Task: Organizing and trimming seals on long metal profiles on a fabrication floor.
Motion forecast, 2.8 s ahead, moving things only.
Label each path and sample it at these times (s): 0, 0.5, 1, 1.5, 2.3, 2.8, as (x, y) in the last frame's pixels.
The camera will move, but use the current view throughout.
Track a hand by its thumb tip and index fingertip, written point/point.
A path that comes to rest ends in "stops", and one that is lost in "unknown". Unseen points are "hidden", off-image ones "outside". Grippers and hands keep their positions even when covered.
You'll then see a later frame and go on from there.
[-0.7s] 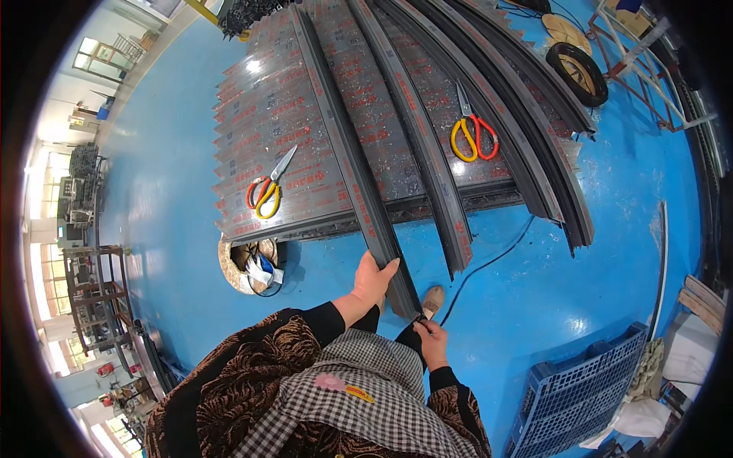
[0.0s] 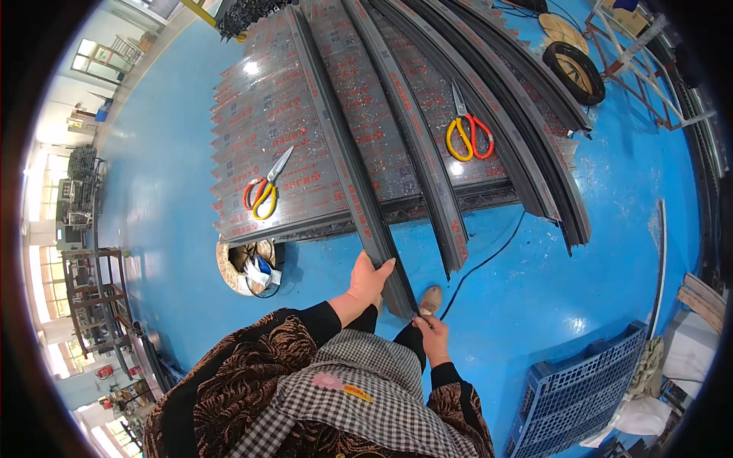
long dark metal profile: (344, 149) (332, 149) (331, 147) (347, 148) (375, 205) (375, 205)
black rubber seal strip: (470, 273) (470, 261) (473, 265) (472, 252) (479, 245) (471, 272)
scissors with yellow and red handles: (465, 124) (465, 124) (465, 124) (465, 124) (475, 131) (471, 333)
left hand: (390, 263)/(379, 257) (374, 273)/(369, 263) (374, 276)/(371, 265) (386, 255)/(377, 255) (433, 323)/(432, 318) (425, 320)/(427, 317)
right hand: (420, 324)/(418, 322) (413, 327)/(416, 319) (414, 327)/(417, 320) (431, 310)/(433, 301) (480, 150)/(482, 128) (478, 345)/(471, 327)

